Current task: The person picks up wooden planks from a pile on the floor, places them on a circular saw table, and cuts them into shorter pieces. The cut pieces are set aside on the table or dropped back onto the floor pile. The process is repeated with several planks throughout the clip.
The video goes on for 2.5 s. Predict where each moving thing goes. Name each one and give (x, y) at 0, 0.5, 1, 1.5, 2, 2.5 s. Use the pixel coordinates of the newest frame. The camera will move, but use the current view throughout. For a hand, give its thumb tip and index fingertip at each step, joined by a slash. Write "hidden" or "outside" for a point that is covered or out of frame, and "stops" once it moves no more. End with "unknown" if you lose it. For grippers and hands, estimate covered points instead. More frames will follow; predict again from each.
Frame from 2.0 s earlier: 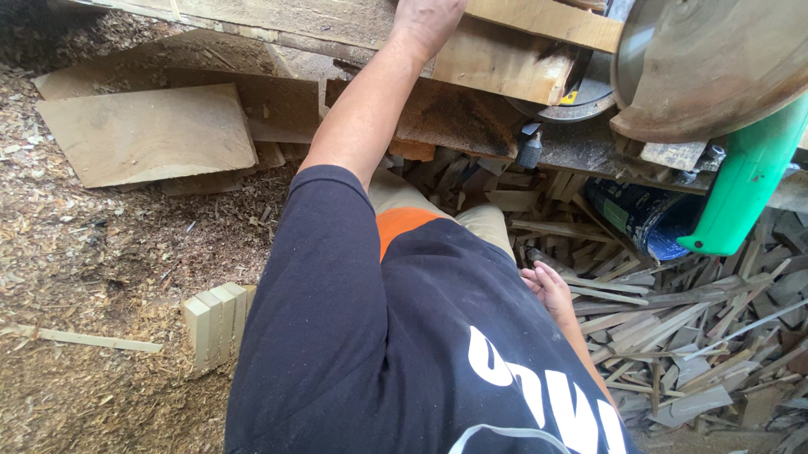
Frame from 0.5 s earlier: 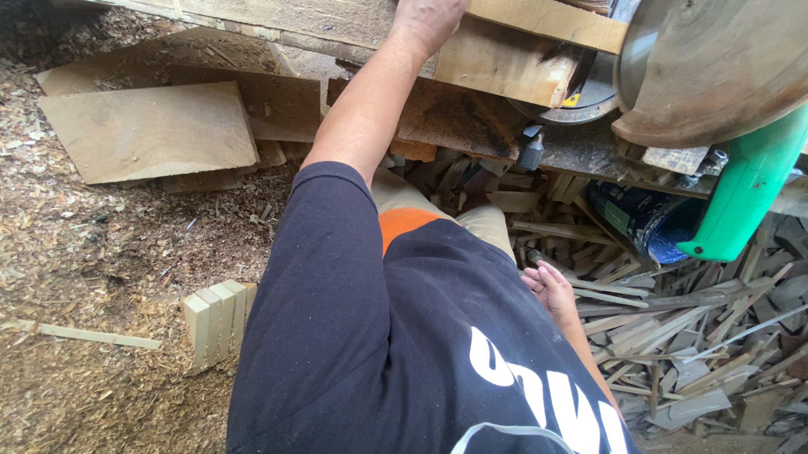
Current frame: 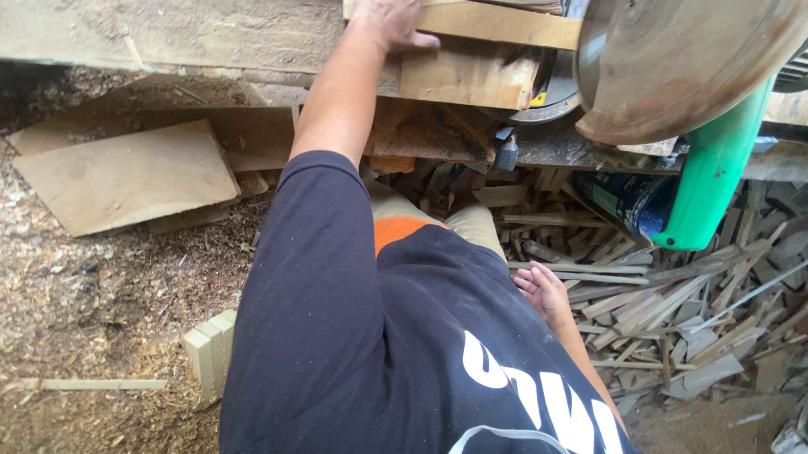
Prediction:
miter saw head with round guard and green handle: (692, 82) (692, 82) (692, 82) (676, 70) (679, 65) (678, 92)
right hand: (534, 264)/(528, 256) (615, 246)/(613, 237) (740, 199)/(695, 189) (685, 193)/(676, 187) (679, 192)/(671, 180) (647, 206)/(644, 200)

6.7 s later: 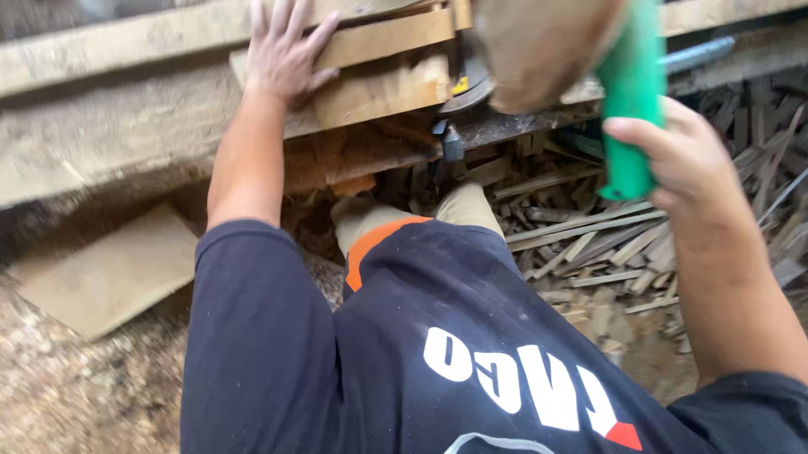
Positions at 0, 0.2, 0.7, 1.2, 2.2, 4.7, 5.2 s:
miter saw head with round guard and green handle: (581, 50) (564, 76) (574, 40) stops
short tapered wooden plank with saw marks: (347, 47) (351, 74) (296, 236) (300, 295) (92, 88) (119, 131) (119, 131)
short light-brown wooden plank: hidden hidden hidden (553, 23) (464, 204) hidden hidden
left hand: (346, 71)/(339, 7) (332, 102)/(323, 50) (299, 273)/(276, 252) (314, 331)/(285, 316) (125, 104)/(50, 100) unknown
right hand: (613, 124)/(612, 107) (577, 138)/(574, 120) (574, 62)/(577, 50) (584, 35)/(583, 32) (513, 247)/(526, 227) (496, 255)/(508, 222) (497, 257)/(510, 225)

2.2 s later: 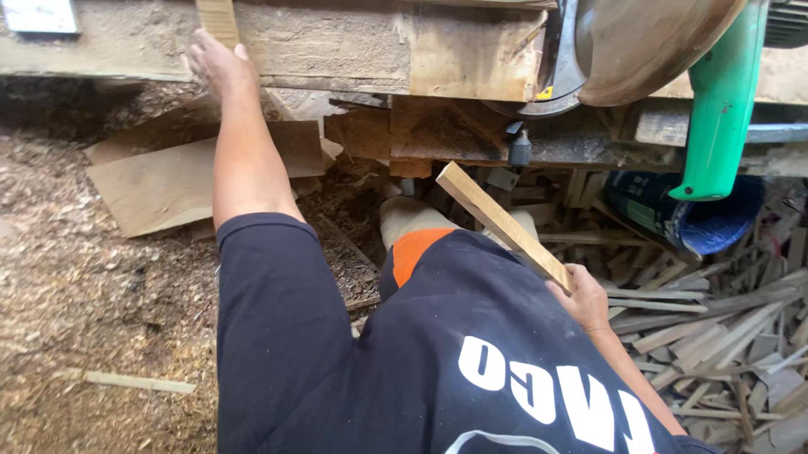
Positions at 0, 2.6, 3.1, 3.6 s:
short tapered wooden plank with saw marks: (218, 21) (225, 65) stops
short light-brown wooden plank: (508, 228) hidden hidden (438, 37)
right hand: (547, 283)/(565, 268) (528, 286)/(547, 258) stops

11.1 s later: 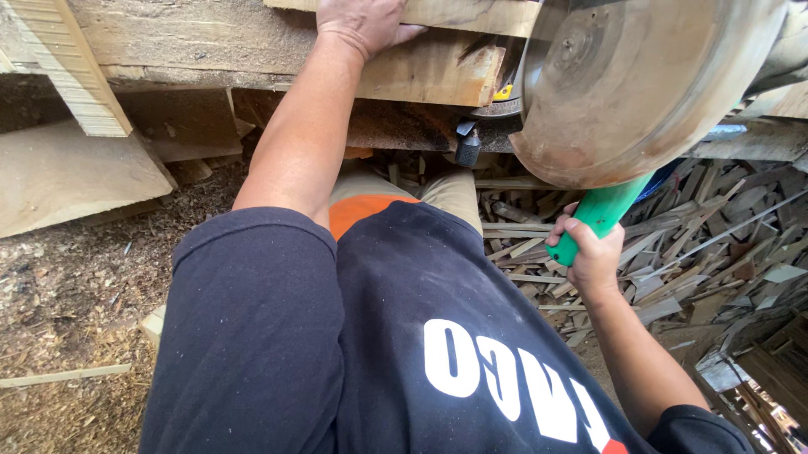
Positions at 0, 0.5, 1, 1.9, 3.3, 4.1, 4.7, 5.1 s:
miter saw head with round guard and green handle: (638, 95) (642, 78) (638, 71) (615, 57) (608, 73) (680, 191) (677, 254) (671, 292)
short light-brown wooden plank: hidden (410, 3) (409, 4) (410, 3) hidden hidden outside (367, 55)
right hand: (570, 222)/(570, 209) (561, 218)/(561, 206) (557, 219)/(559, 206) (549, 212)/(550, 201) (535, 209)/(537, 200) (664, 210)/(670, 186) (615, 188)/(617, 181) (605, 185)/(600, 178)

